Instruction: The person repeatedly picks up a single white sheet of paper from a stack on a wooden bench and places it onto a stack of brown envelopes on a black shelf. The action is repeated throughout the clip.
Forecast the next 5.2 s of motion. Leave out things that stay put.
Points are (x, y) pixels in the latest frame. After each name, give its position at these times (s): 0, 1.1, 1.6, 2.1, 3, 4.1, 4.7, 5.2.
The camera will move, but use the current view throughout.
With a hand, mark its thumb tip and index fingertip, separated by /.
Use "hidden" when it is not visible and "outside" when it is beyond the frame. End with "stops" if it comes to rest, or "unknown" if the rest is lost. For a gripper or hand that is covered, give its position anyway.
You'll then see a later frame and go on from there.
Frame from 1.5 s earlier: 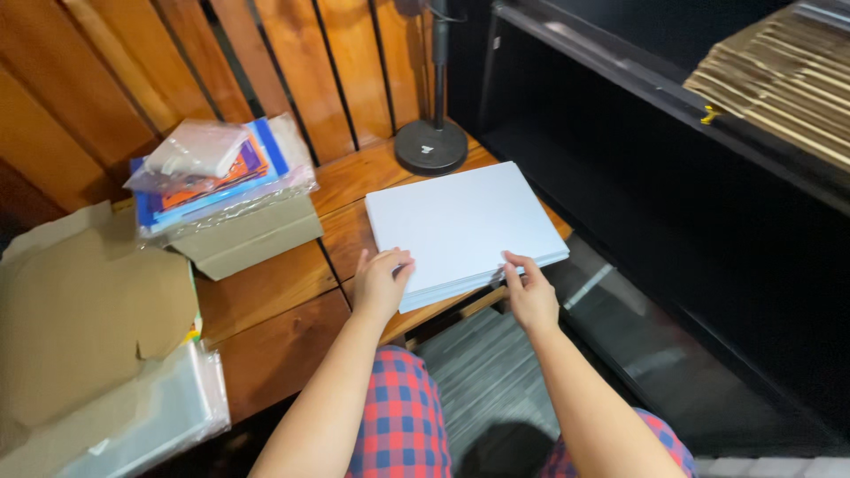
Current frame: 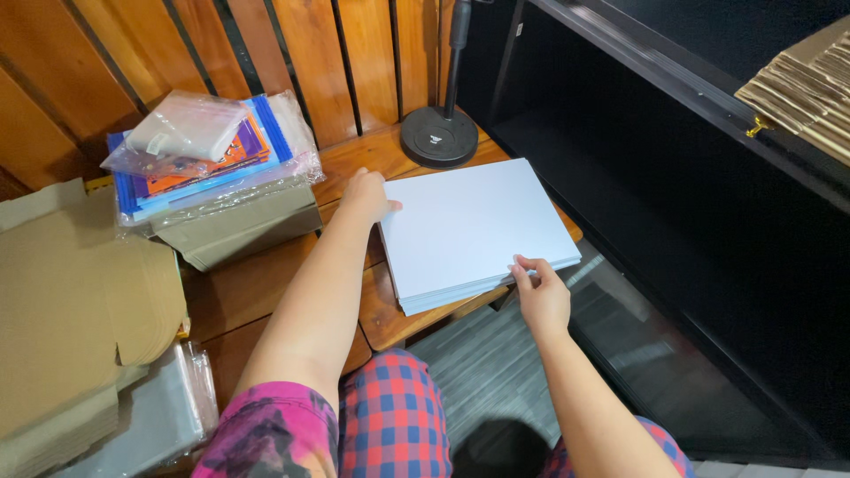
white paper sheet: (475, 226) (469, 236) (462, 227) (458, 220) (456, 220) (458, 217) (525, 170) (769, 37)
left hand: (400, 207)/(382, 182) (390, 239)/(364, 228) (390, 267)/(368, 258) (409, 278)/(391, 245) (404, 271)/(396, 248) (419, 274)/(385, 236) (463, 274)/(411, 201) (599, 152)/(576, 69)
right hand: (515, 269)/(517, 265) (511, 274)/(519, 268) (497, 285)/(531, 252) (515, 281)/(524, 260) (515, 277)/(515, 261) (520, 274)/(529, 259) (632, 228)/(636, 198) outside

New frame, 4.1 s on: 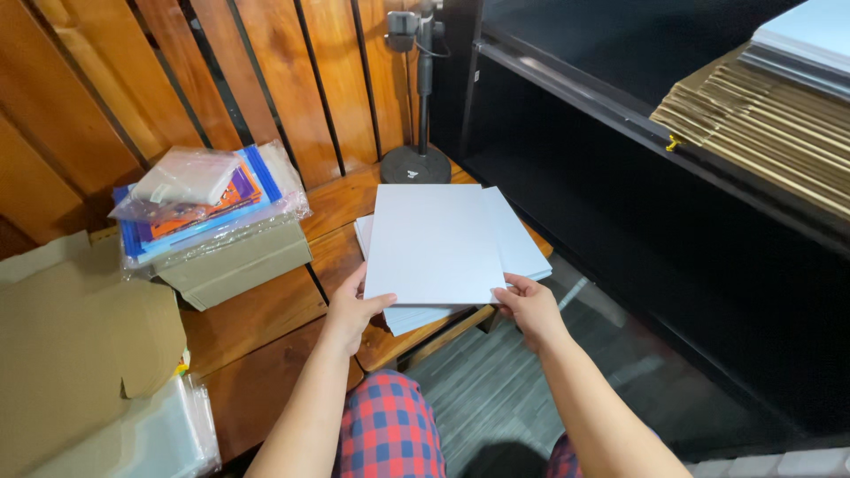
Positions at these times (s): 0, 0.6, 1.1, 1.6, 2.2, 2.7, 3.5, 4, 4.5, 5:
white paper sheet: (432, 242) (475, 193) (625, 81) outside outside outside outside outside outside outside
left hand: (400, 296)/(367, 264) (433, 288)/(385, 229) (521, 173)/(499, 111) (712, 46)/outside (807, 26)/outside (801, 44)/(774, 3) (802, 48)/(774, 15) (799, 49)/(773, 14) (800, 48)/(775, 13) (710, 80)/(692, 41)
right hand: (495, 290)/(503, 277) (576, 237)/(578, 212) (779, 152)/(770, 124) outside outside outside outside outside outside outside

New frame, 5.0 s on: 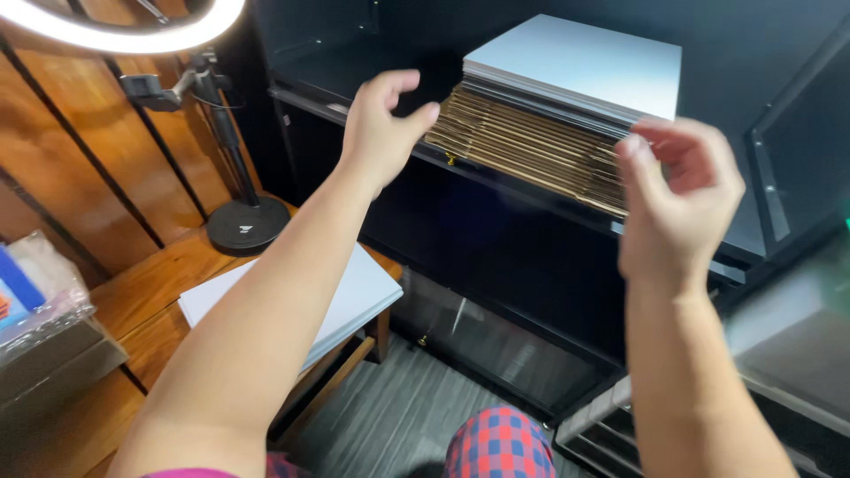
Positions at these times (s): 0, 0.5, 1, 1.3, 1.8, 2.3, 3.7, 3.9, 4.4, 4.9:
white paper sheet: (339, 292) (339, 292) (339, 292) (339, 292) (339, 292) (339, 292) (259, 304) (257, 306) (247, 317) (231, 324)
left hand: (434, 107)/(416, 76) (279, 332)/(270, 319) (269, 354)/(261, 342) (266, 355)/(258, 344) (270, 354)/(265, 336) (252, 333)/(252, 325) (236, 318)/(201, 290) (235, 322)/(195, 298) (231, 345)/(184, 331) (233, 356)/(179, 363)
right hand: (629, 139)/(642, 127) (389, 275)/(391, 268) (322, 342)/(331, 319) (319, 345)/(328, 322) (321, 344)/(332, 320) (320, 344)/(332, 321) (322, 354)/(348, 333) (319, 356)/(346, 331) (326, 357)/(354, 327) (320, 367)/(345, 345)

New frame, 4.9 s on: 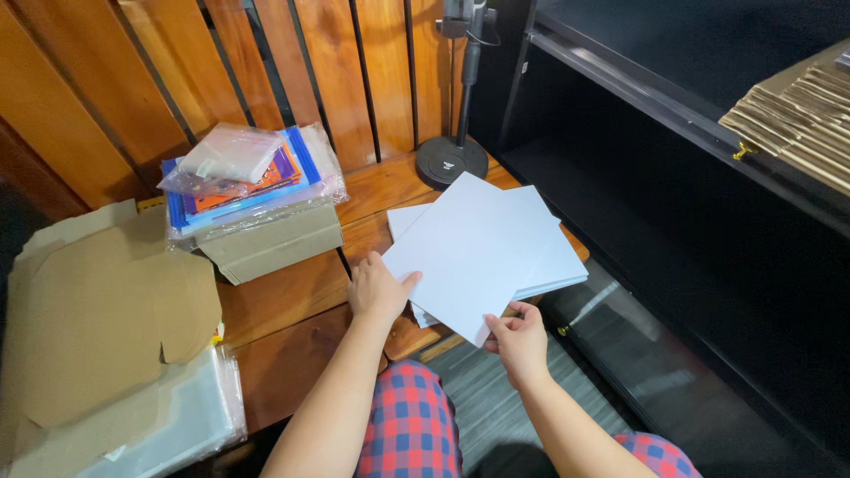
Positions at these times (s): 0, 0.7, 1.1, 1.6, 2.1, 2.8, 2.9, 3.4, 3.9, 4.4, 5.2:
white paper sheet: (470, 252) (476, 239) (474, 241) (475, 238) (475, 237) (473, 236) (473, 237) (479, 229) (504, 199) (678, 92) outside
left hand: (421, 276)/(379, 265) (417, 286)/(405, 261) (416, 284)/(412, 265) (417, 282)/(412, 264) (416, 284)/(409, 264) (417, 283)/(410, 263) (409, 280)/(405, 262) (420, 270)/(408, 245) (440, 273)/(413, 218) (556, 175)/(550, 107) (759, 31)/(726, 37)
right hand: (488, 316)/(512, 305) (524, 289)/(529, 277) (523, 290)/(526, 279) (521, 291)/(523, 280) (522, 294)/(524, 278) (520, 293)/(525, 276) (518, 300)/(526, 280) (532, 287)/(541, 272) (581, 259)/(586, 233) (814, 180)/(804, 144) outside

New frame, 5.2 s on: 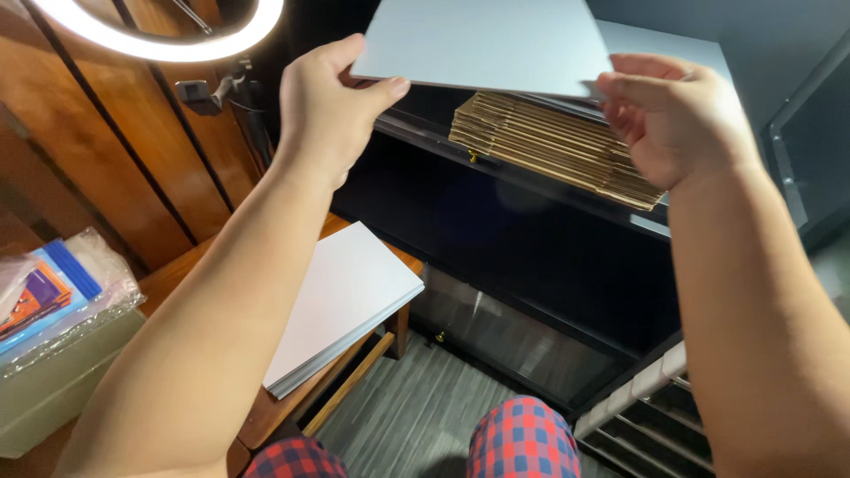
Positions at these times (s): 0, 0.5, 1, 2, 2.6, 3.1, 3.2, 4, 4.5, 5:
white paper sheet: (485, 33) (629, 20) (650, 54) (611, 54) (602, 54) (603, 56) (602, 56) (608, 61) stops
left hand: (402, 83)/(376, 92) (533, 47)/(514, 16) (567, 66)/(549, 48) (525, 63)/(511, 44) (504, 61)/(503, 49) (495, 59)/(500, 50) (494, 61)/(500, 52) (439, 130)/(433, 107) (298, 335)/(295, 323) (268, 363)/(260, 352)
right hand: (602, 81)/(613, 63) (713, 68)/(733, 62) (734, 88)/(736, 88) (664, 99)/(684, 94) (664, 99)/(677, 95) (674, 103)/(680, 100) (674, 104)/(681, 101) (675, 144)/(684, 137) (417, 276)/(414, 269) (335, 341)/(341, 316)

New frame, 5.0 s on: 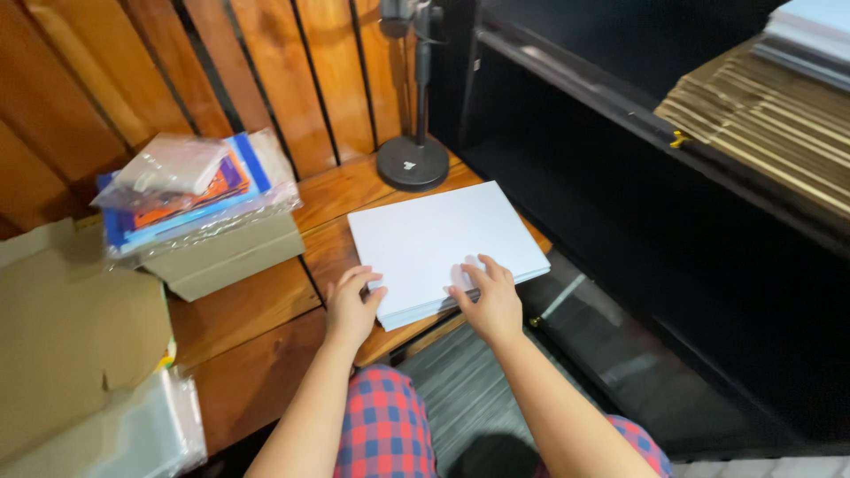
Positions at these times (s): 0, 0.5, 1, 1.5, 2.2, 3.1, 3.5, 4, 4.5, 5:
white paper sheet: (445, 243) (445, 243) (445, 243) (445, 243) (445, 244) (445, 253) (436, 258) (434, 252) (428, 245) (430, 237)
left hand: (383, 290)/(379, 278) (386, 293)/(370, 272) (385, 293)/(369, 273) (371, 248)/(362, 244) (375, 239)/(353, 212) (385, 262)/(351, 237) (362, 270)/(337, 258) (367, 285)/(342, 266) (373, 294)/(346, 277) (387, 299)/(360, 271)
right hand: (451, 291)/(462, 269) (448, 291)/(461, 271) (444, 303)/(461, 271) (447, 300)/(460, 271) (458, 299)/(461, 272) (437, 311)/(447, 322) (442, 320)/(463, 316) (460, 311)/(475, 304) (472, 299)/(481, 290) (484, 285)/(492, 281)

